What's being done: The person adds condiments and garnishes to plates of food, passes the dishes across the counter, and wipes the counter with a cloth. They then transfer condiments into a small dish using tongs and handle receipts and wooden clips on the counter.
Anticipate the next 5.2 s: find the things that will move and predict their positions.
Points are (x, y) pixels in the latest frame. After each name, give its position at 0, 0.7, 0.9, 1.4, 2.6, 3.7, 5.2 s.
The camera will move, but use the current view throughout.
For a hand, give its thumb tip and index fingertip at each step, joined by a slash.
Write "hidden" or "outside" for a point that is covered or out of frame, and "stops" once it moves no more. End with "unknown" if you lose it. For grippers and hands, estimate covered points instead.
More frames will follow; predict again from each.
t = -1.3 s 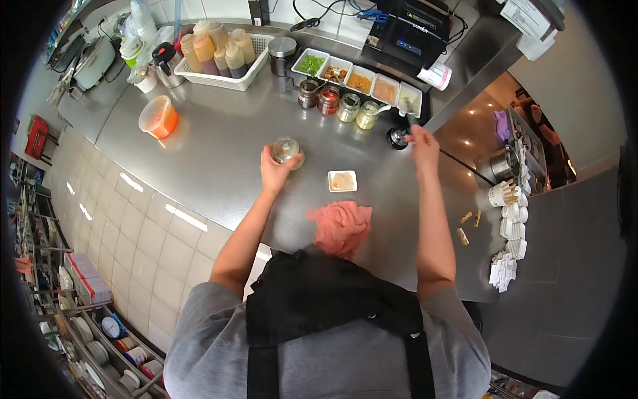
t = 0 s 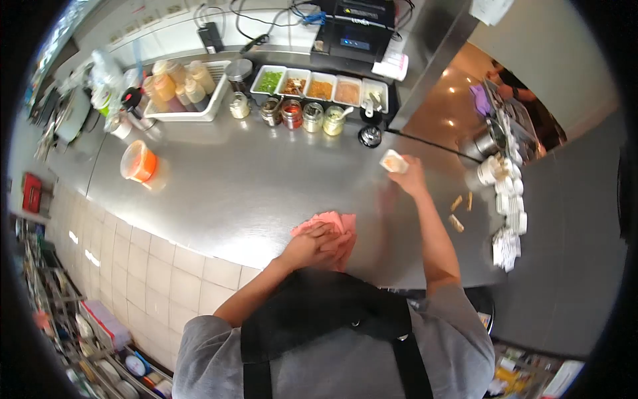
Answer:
small white square dish: (394, 162) (416, 112) stops
pink cloth: (329, 235) (332, 234) (330, 234) (327, 235) (334, 239) (299, 209) (378, 238)
left hand: (332, 250)/(341, 235) (341, 247)/(339, 239) (342, 245)/(339, 230) (238, 304)/(236, 307) (235, 348)/(235, 349) (256, 342)/(256, 342) (271, 300)/(270, 299)
right hand: (391, 175)/(401, 158) (419, 119)/(431, 110) (416, 135)/(420, 126) (325, 236)/(320, 222) (355, 235)/(361, 224) (286, 222)/(287, 218) (454, 222)/(456, 214)

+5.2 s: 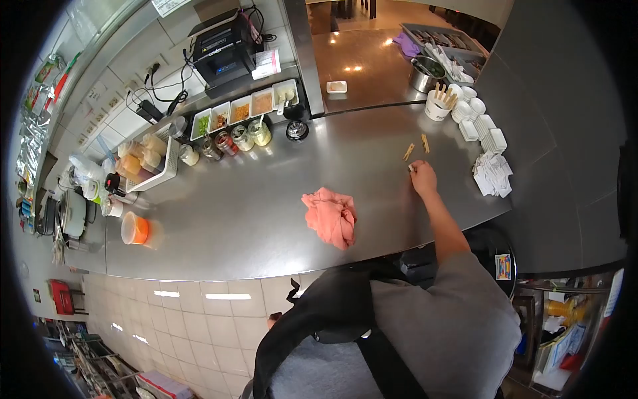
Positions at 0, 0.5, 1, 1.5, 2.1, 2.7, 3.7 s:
wooden clip with receipt: (412, 169) (400, 179) (408, 245) (334, 289) hidden hidden (395, 212)
left hand: (279, 310)/(279, 309) (319, 279)/(320, 272) (318, 278)/(318, 264) (313, 286)/(318, 275) (332, 279)/(323, 274) (336, 272)/(330, 268) (331, 270)/(328, 266)
right hand: (413, 172)/(413, 163) (408, 169)/(409, 170) (420, 240)/(420, 235) (333, 283)/(338, 280) (365, 247)/(368, 244) (343, 293)/(342, 284) (405, 216)/(403, 212)

